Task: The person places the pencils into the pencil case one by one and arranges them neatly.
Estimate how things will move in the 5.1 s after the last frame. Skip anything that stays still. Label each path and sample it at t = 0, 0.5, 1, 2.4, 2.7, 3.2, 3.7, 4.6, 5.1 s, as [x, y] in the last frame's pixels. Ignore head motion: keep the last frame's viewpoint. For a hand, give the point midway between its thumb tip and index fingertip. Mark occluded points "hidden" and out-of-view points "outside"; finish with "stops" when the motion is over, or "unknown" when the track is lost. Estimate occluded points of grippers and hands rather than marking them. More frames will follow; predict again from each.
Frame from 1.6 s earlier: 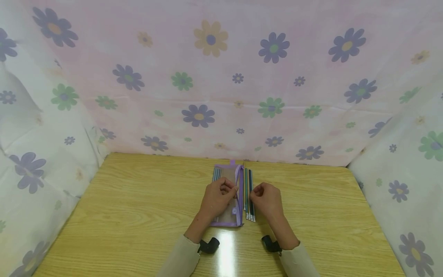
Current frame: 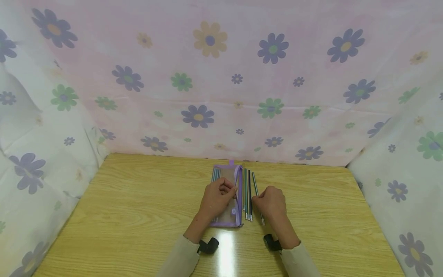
right hand: [254, 204] [249, 201] [246, 201] [238, 195] [239, 194] [244, 192] [247, 194] [249, 201] [254, 205]

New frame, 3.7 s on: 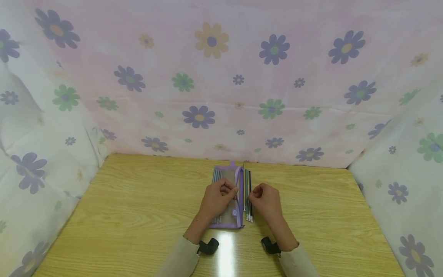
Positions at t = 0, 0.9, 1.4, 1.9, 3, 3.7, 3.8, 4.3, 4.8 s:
black pencil: [251, 195] [253, 195] [256, 196] [256, 196] [249, 196] [242, 196] [240, 196] hidden hidden
right hand: [248, 195] [249, 202] [254, 205] [253, 205] [246, 201] [239, 198] stops

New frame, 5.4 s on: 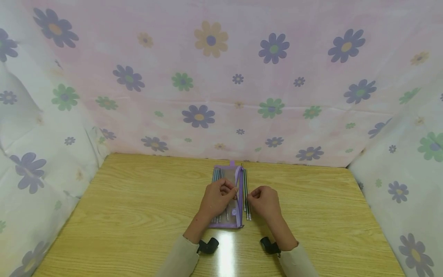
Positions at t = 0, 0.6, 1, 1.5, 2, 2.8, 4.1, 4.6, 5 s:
right hand: [245, 197] [247, 203] [250, 206] [250, 206] [248, 205] [240, 202] [238, 198] [244, 197] [245, 198]

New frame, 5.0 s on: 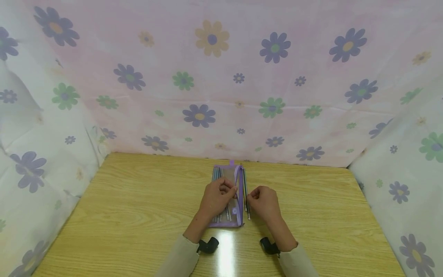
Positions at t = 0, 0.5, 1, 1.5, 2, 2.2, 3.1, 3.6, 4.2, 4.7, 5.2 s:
right hand: [246, 198] [245, 199] [245, 198] [246, 204] [248, 206] [248, 206] [246, 204] [243, 204] [237, 200] [237, 199] [242, 197]

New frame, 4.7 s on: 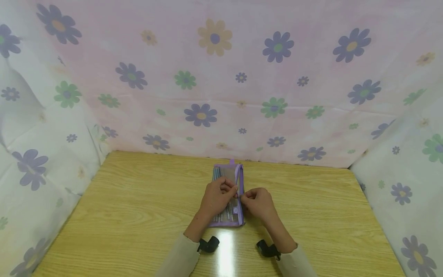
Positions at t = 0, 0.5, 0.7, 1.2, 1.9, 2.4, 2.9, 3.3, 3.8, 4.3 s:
tan wooden pencil: [245, 186] [245, 186] [245, 186] [246, 188] [250, 188] [249, 190] [248, 193] [245, 196] [241, 197] hidden
right hand: [238, 199] [243, 197] [243, 197] [246, 204] [249, 206] [247, 207] [248, 211] [245, 212] [238, 209] [238, 205]

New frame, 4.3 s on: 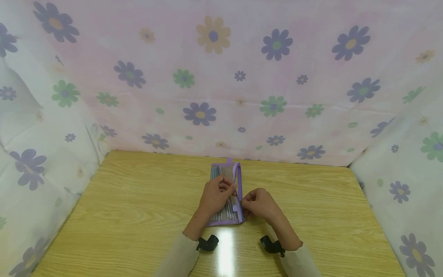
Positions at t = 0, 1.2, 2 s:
left hand: [231, 186] [234, 190] [237, 193]
right hand: [238, 205] [248, 196] [248, 196]

